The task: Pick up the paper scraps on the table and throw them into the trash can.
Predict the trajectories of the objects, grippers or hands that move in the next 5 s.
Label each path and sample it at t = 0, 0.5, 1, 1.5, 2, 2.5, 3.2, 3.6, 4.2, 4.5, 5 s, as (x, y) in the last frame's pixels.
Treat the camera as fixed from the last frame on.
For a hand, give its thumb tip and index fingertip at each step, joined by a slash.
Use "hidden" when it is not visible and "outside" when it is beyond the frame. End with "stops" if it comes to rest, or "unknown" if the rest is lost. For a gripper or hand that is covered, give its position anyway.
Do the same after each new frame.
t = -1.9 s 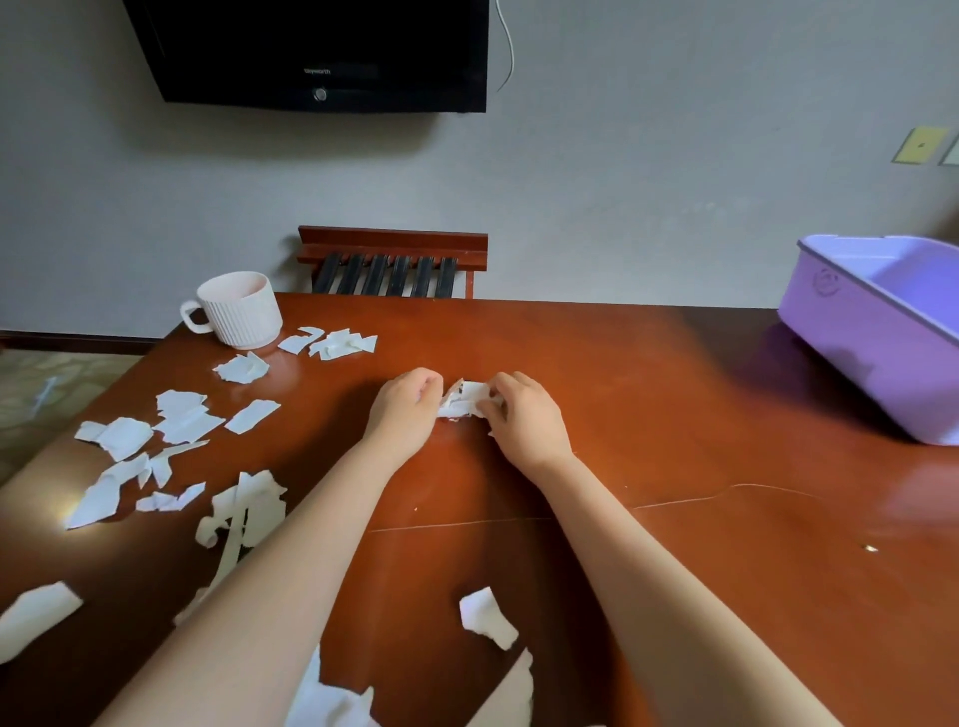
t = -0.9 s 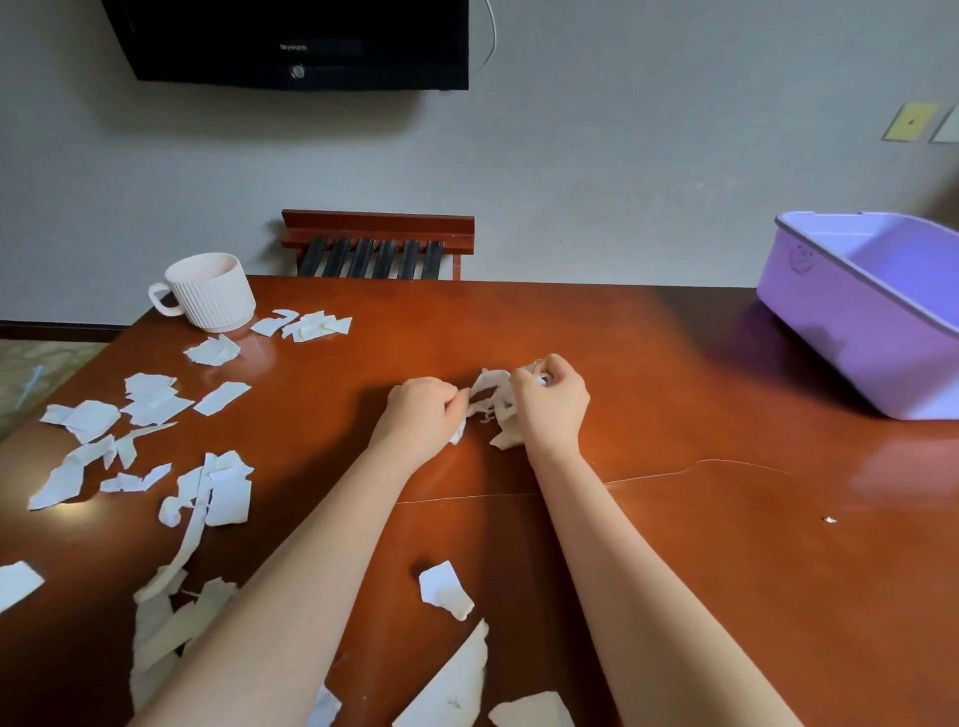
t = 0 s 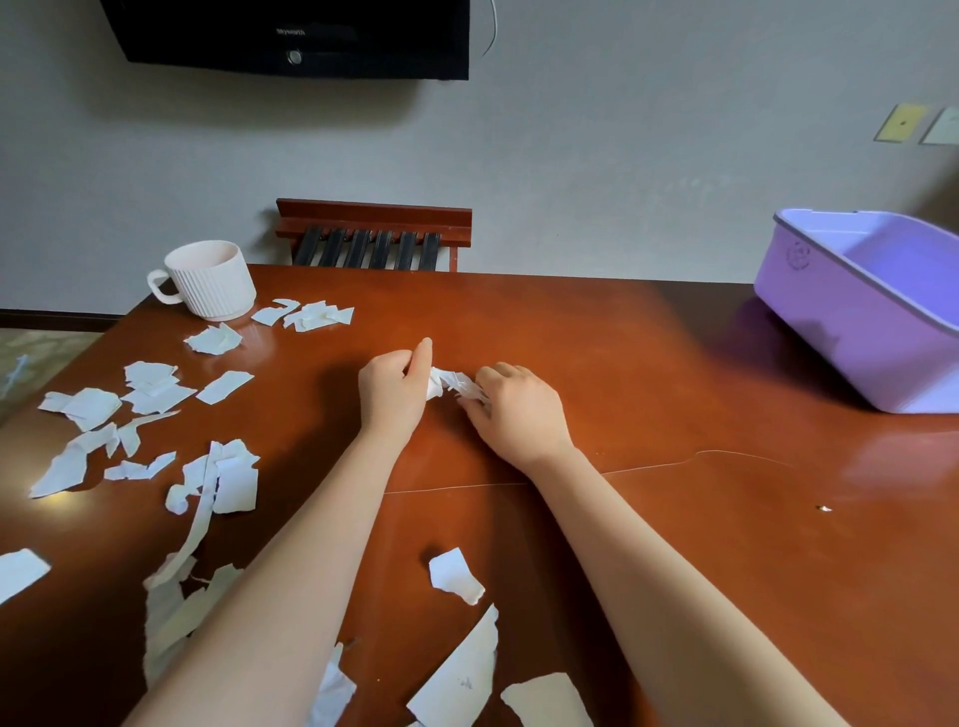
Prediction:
small wad of white paper scraps: (433, 385) (433, 381) (484, 414) (652, 484) outside outside outside outside outside hidden hidden
ragged bunch of white paper scraps: (465, 387) (512, 372) (590, 437) (776, 522) outside outside outside outside hidden hidden hidden
left hand: (423, 337)/(425, 381) (421, 333)/(428, 369) (472, 357)/(483, 393) (648, 415)/(668, 470) outside outside outside outside outside outside outside
right hand: (466, 398)/(490, 404) (521, 387)/(528, 402) (558, 390)/(545, 403) (788, 445)/(732, 462) outside outside outside outside outside outside outside

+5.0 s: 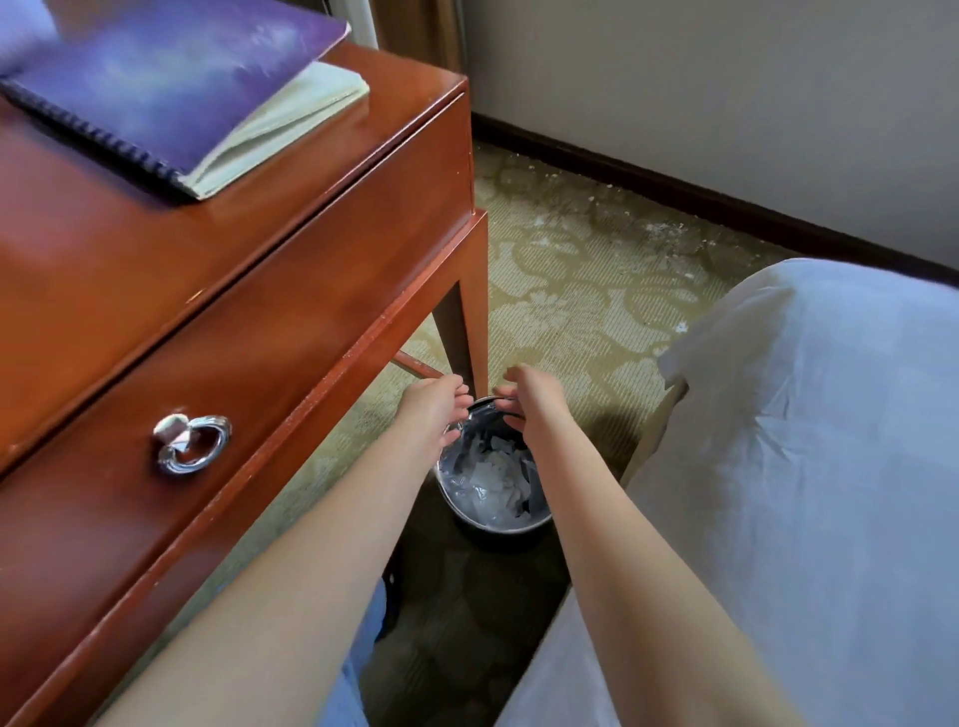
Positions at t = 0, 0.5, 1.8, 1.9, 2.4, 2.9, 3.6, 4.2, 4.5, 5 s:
left hand: (460, 382)/(471, 389) (120, 380)/(113, 358) unknown
right hand: (508, 378)/(500, 380) (303, 309)/(277, 308) unknown

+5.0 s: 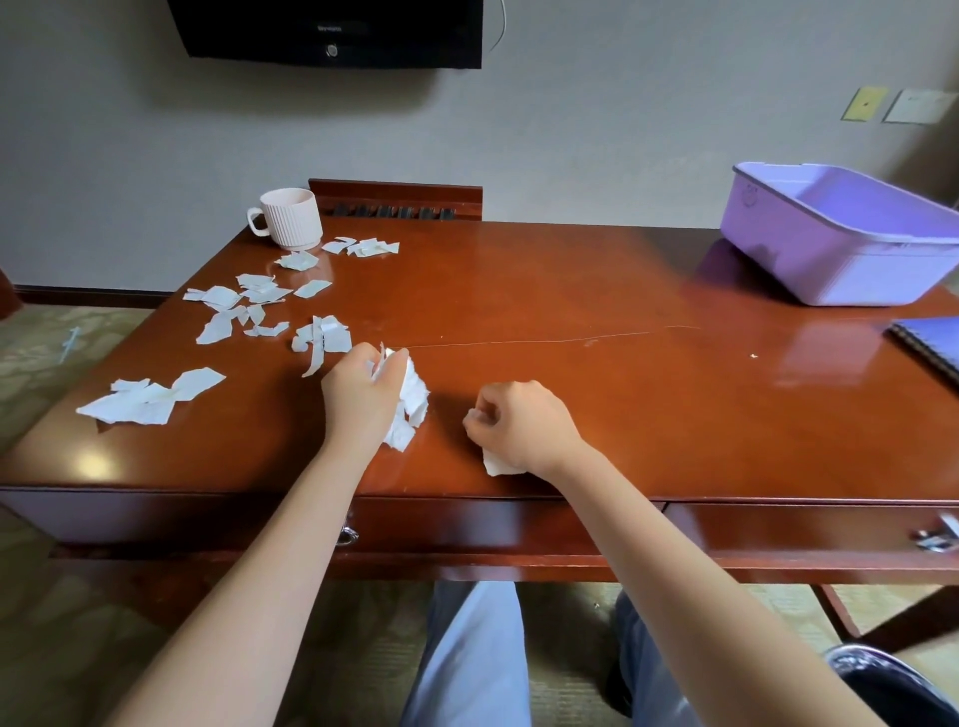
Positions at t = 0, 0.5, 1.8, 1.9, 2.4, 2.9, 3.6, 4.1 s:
large bunch of white paper scraps: (403, 400) (555, 406) outside outside (956, 668) (944, 672) outside outside
few broad white paper scraps: (496, 456) (622, 420) outside outside (955, 721) hidden hidden hidden
left hand: (397, 346)/(386, 372) (543, 345)/(518, 379) outside outside outside/(949, 638) (947, 645)/(940, 644) outside/(916, 668) outside/(952, 676)
right hand: (475, 406)/(491, 424) (619, 364)/(624, 385) outside outside outside outside outside outside/(958, 720)

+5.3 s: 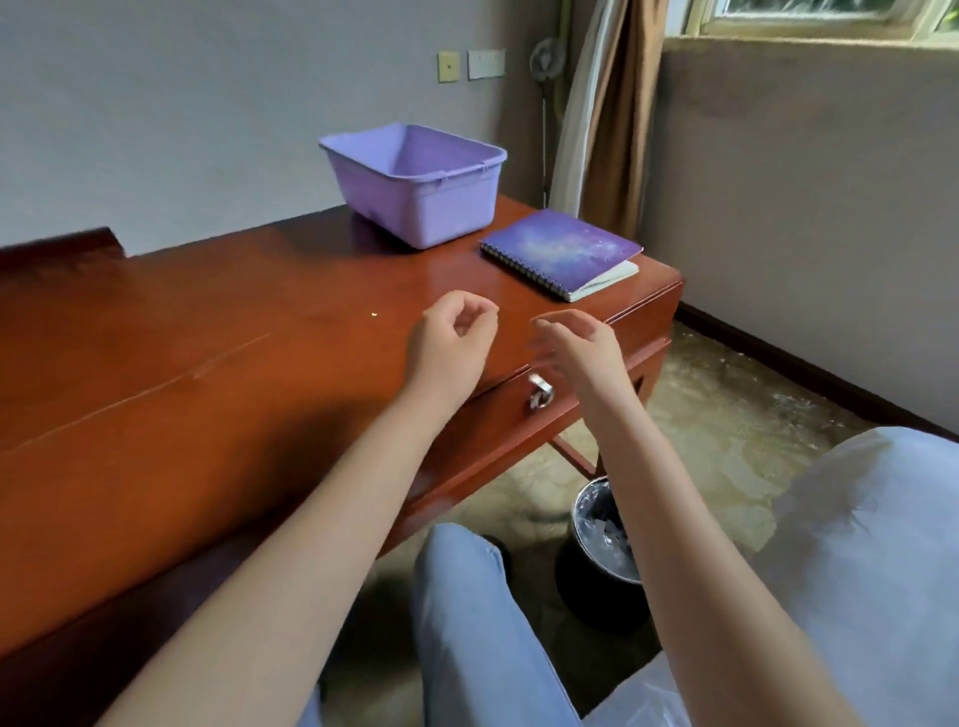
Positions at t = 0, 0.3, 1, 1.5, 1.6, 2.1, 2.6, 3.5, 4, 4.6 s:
flat white paper scraps: hidden hidden outside outside outside outside outside outside outside (497, 408)
white paper scraps with a long strip: hidden outside outside outside outside outside outside outside (197, 387) (566, 360)
left hand: (493, 315)/(501, 315) (276, 304)/(291, 305) outside outside outside outside outside outside (10, 377)/(27, 449) (519, 327)/(483, 381)
right hand: (540, 326)/(528, 323) (353, 326)/(339, 327) outside outside outside outside outside outside (152, 337)/(151, 365) (567, 322)/(570, 344)

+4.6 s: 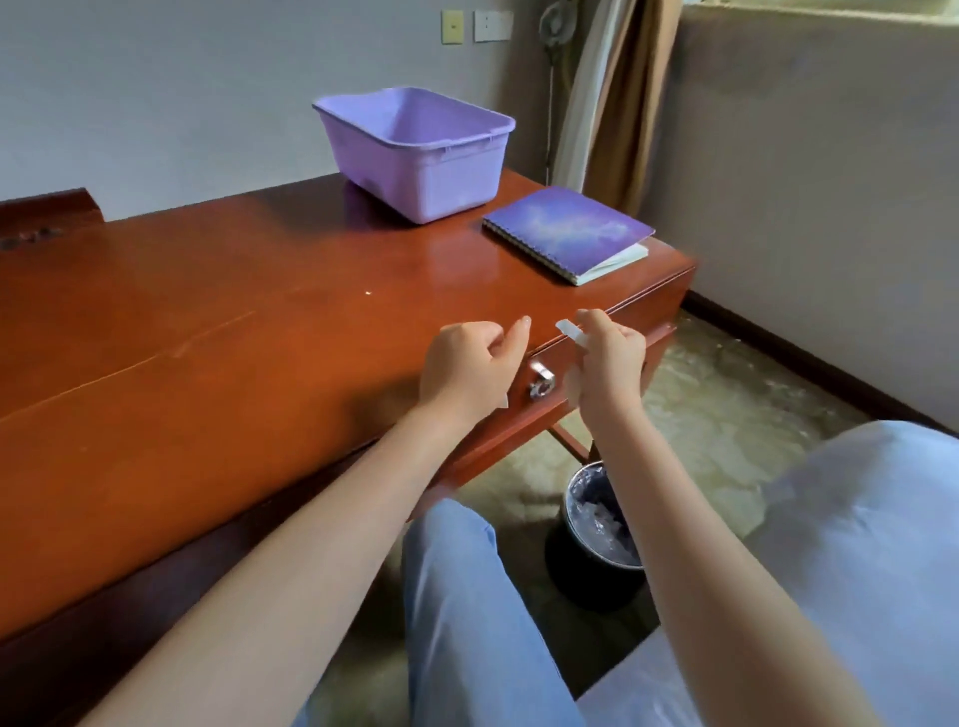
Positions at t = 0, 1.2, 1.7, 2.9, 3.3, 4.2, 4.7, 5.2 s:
flat white paper scraps: (502, 402) (612, 447) (616, 461) hidden hidden hidden hidden hidden
white paper scraps with a long strip: (572, 348) (640, 495) hidden hidden hidden hidden hidden hidden
left hand: (525, 314)/(486, 370) (619, 432)/(612, 444) (624, 443)/(611, 458) (648, 426)/(643, 430) (640, 346)/(648, 344) outside outside outside
right hand: (576, 309)/(579, 332) (663, 463)/(650, 481) (649, 469)/(648, 487) (667, 432)/(659, 436) (656, 342)/(643, 341) outside outside outside

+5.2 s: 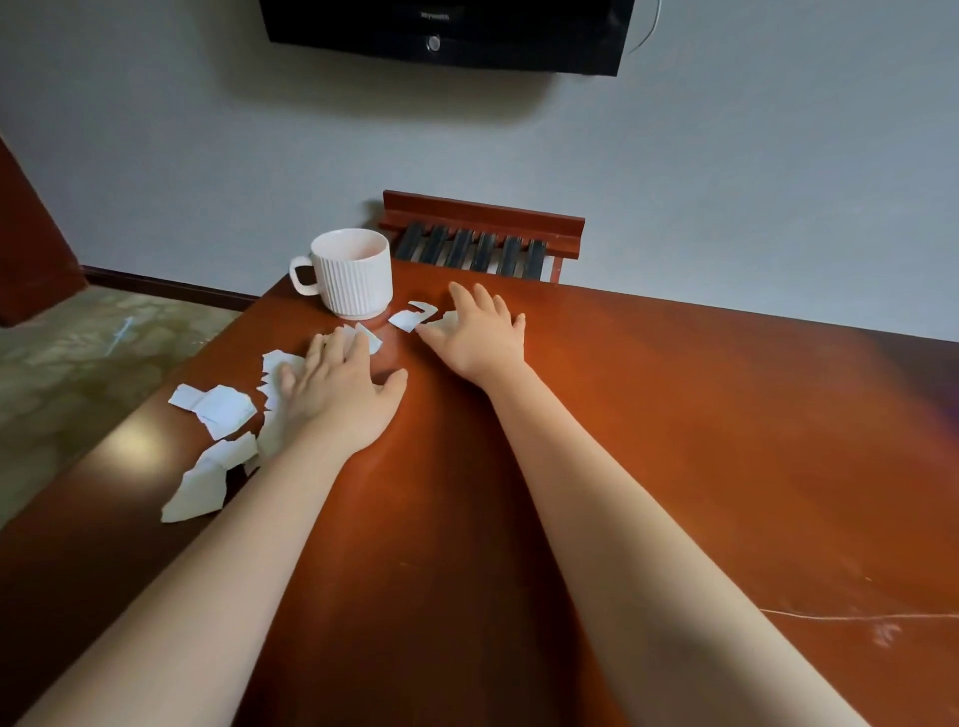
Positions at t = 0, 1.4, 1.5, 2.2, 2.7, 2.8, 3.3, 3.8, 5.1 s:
cluster of torn white paper scraps: (285, 378) (442, 521) (437, 523) (446, 508) (453, 496) (449, 498) (440, 512) (426, 495) outside
small torn white paper scraps: (427, 318) (577, 539) (574, 532) (579, 513) hidden hidden hidden (649, 610) outside
left hand: (395, 361)/(359, 322) (435, 522)/(439, 498) (408, 517)/(407, 478) (479, 541)/(431, 428) (467, 512)/(430, 470) (464, 512)/(431, 473) (446, 492)/(414, 483) (428, 461)/(403, 496) outside
right hand: (420, 317)/(451, 278) (609, 526)/(592, 473) (592, 514)/(618, 471) (553, 523)/(561, 470) (565, 494)/(592, 516) (566, 493)/(588, 518) (585, 491)/(619, 574) (665, 481)/(701, 572) outside

